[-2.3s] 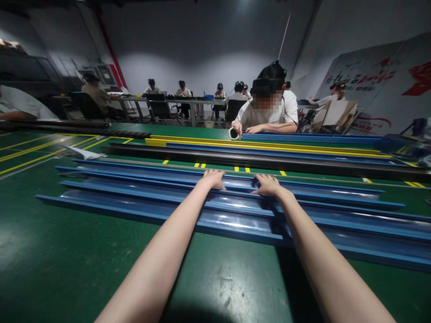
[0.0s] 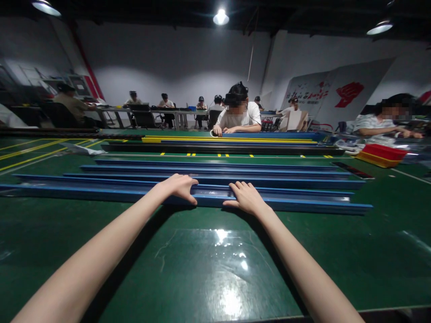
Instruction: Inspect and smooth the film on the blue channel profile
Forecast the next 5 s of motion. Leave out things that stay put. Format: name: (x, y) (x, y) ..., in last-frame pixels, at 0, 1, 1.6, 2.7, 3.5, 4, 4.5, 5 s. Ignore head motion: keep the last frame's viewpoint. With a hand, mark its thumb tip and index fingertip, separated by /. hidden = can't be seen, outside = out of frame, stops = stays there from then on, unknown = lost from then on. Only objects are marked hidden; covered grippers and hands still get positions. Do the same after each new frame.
long blue channel profile: (185, 196) (183, 196) (169, 194) (151, 193) (156, 192) (157, 191) (144, 192) (144, 192)
clear plastic film sheet: (217, 267) (217, 267) (217, 267) (217, 267) (217, 267) (217, 267) (217, 267) (235, 266)
left hand: (196, 205)/(198, 186) (243, 192)/(236, 191) (210, 188)/(210, 187) (216, 187)/(214, 190) (214, 183)/(209, 189) (231, 189)/(227, 188) (234, 230)/(231, 229) (235, 244)/(234, 240)
right hand: (223, 203)/(229, 187) (255, 201)/(256, 187) (260, 202)/(263, 187) (217, 200)/(228, 190) (245, 202)/(248, 188) stops

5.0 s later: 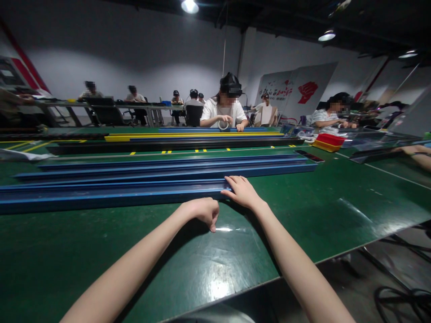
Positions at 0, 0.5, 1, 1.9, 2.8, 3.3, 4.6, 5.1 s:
clear plastic film sheet: (214, 252) (212, 243) (213, 202) (213, 190) (207, 188) stops
left hand: (212, 232)/(212, 228) (212, 215)/(211, 218) (206, 190)/(206, 192) (189, 192)/(189, 193) (192, 179)/(195, 177) (216, 184)/(214, 177) (213, 189)/(212, 178) (208, 186)/(209, 178)
right hand: (221, 192)/(224, 178) (225, 188)/(225, 178) (222, 187)/(224, 188) (244, 176)/(243, 179) (222, 186)/(220, 179) (229, 183)/(226, 178) (223, 186)/(223, 180) (235, 179)/(235, 178)

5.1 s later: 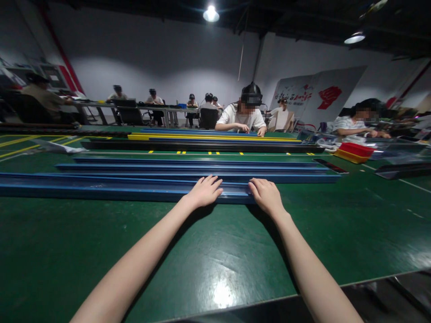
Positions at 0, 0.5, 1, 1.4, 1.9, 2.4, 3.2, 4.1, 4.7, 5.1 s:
left hand: (222, 190)/(222, 181) (209, 191)/(218, 181) (229, 192)/(229, 187) (227, 189)/(225, 187) (221, 184)/(215, 187) (229, 189)/(228, 187) (223, 184)/(217, 187) (228, 189)/(225, 188) (222, 182)/(215, 186) (229, 190)/(228, 187)
right hand: (250, 184)/(249, 183) (251, 186)/(252, 190) (241, 188)/(241, 189) (251, 184)/(251, 188) (253, 183)/(255, 191) (243, 188)/(242, 191) (254, 183)/(255, 190) (244, 188)/(241, 188) (251, 184)/(253, 191) (242, 190)/(240, 189)

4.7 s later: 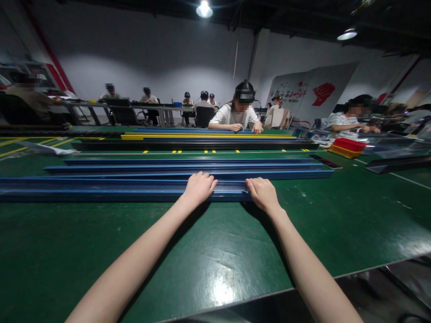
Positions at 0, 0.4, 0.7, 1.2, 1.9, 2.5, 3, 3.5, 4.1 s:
left hand: (217, 180)/(210, 185) (224, 188)/(223, 185) (224, 188)/(222, 186) (217, 182)/(210, 186) (225, 189)/(224, 187) (219, 183)/(212, 187) (219, 183)/(212, 186) (220, 187)/(215, 184) (225, 189)/(220, 185)
right hand: (246, 181)/(249, 189) (238, 187)/(236, 187) (239, 186)/(237, 186) (245, 182)/(246, 188) (237, 188)/(235, 187) (246, 181)/(249, 189) stops

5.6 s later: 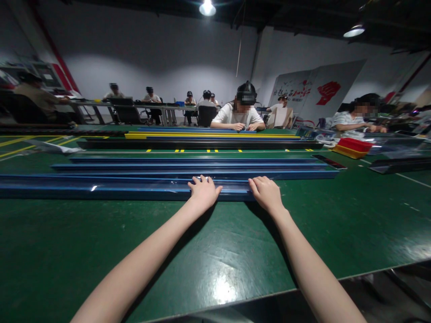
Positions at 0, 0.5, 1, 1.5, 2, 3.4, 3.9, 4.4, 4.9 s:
long blue channel profile: (129, 188) (129, 188) (129, 188) (129, 188) (129, 188) (138, 189) (141, 189) (146, 191) (147, 191)
left hand: (221, 186)/(209, 177) (216, 188)/(208, 179) (213, 183)/(203, 178) (215, 184)/(206, 181) (228, 191)/(227, 183) (231, 192)/(228, 186) (236, 201)/(234, 189) (232, 199)/(236, 194) (232, 198)/(236, 193)
right hand: (250, 181)/(253, 188) (250, 181)/(252, 188) (246, 183)/(247, 188) (245, 184)/(245, 188) (241, 187)/(239, 187) (264, 175)/(258, 177) (260, 180)/(258, 184) (260, 180)/(262, 188) (261, 181)/(262, 187)

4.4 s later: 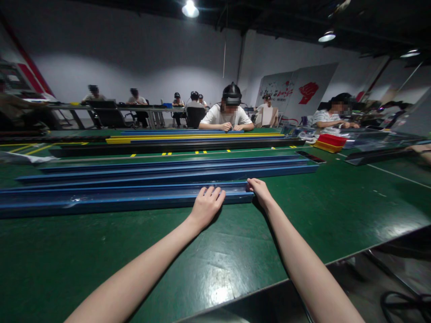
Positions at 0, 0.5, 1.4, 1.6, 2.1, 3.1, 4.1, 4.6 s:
clear plastic film sheet: (193, 192) (191, 192) (189, 190) (188, 191) (186, 193) (182, 192) stops
right hand: (246, 179)/(249, 186) (248, 180)/(249, 185) (246, 181)/(249, 188) (245, 185)/(248, 189) (246, 186)/(248, 190) (247, 189)/(247, 193) stops

